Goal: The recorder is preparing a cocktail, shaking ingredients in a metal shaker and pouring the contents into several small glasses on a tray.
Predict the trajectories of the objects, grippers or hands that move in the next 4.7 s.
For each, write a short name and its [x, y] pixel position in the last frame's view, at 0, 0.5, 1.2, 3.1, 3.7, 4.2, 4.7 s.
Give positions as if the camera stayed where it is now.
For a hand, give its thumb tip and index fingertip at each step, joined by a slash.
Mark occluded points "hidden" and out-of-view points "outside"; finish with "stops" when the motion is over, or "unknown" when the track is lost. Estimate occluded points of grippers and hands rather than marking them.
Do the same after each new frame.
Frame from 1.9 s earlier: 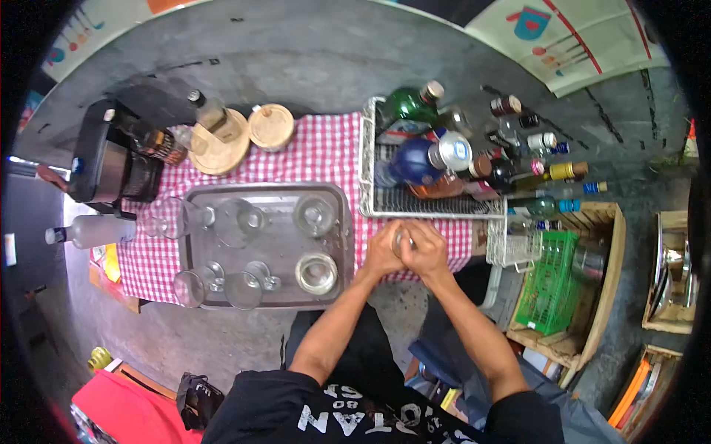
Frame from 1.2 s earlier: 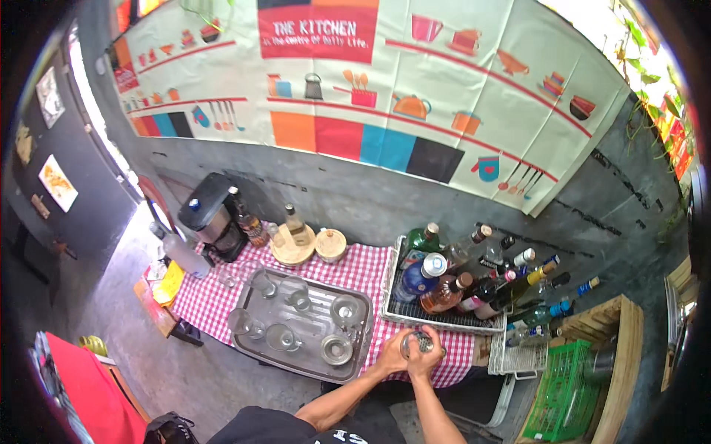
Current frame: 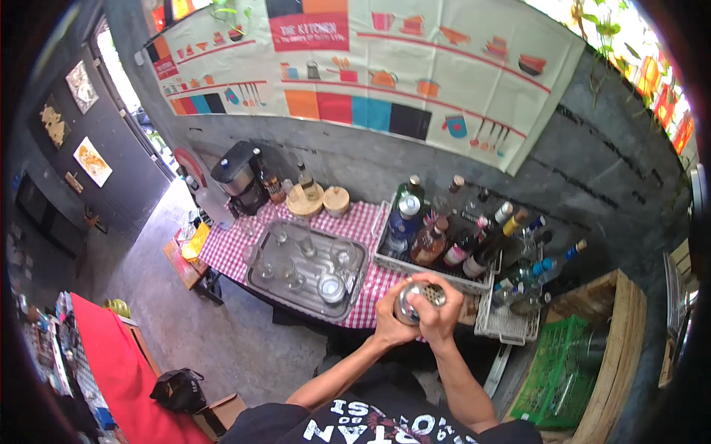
steel cocktail shaker: [418, 303] [414, 300] [369, 272] [209, 261] [257, 269] [365, 280] [368, 271]
small steel shaker cap: hidden hidden hidden hidden [196, 244] [233, 281] [235, 270]
left hand: [432, 317]/[410, 279] [427, 312]/[408, 276] [394, 291]/[365, 258] [205, 282]/[208, 243] [210, 247]/[225, 244] [235, 281]/[237, 281] [241, 272]/[241, 274]
right hand: [416, 296]/[418, 279] [410, 298]/[417, 277] [426, 266]/[422, 253] [198, 287]/[217, 249] [232, 284]/[275, 263] [342, 293]/[376, 273] [356, 289]/[383, 266]

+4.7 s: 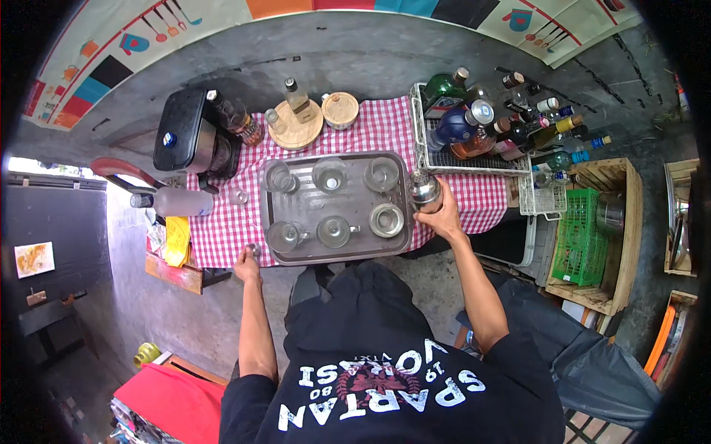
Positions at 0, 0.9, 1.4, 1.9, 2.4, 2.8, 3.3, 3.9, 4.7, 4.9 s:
left hand: [254, 243]/[253, 244] [251, 261]/[255, 261] [280, 286]/[284, 286] [285, 283]/[289, 281] [292, 279]/[293, 277] [293, 270]/[293, 270] [295, 272]/[295, 272] [285, 279]/[287, 277] stops

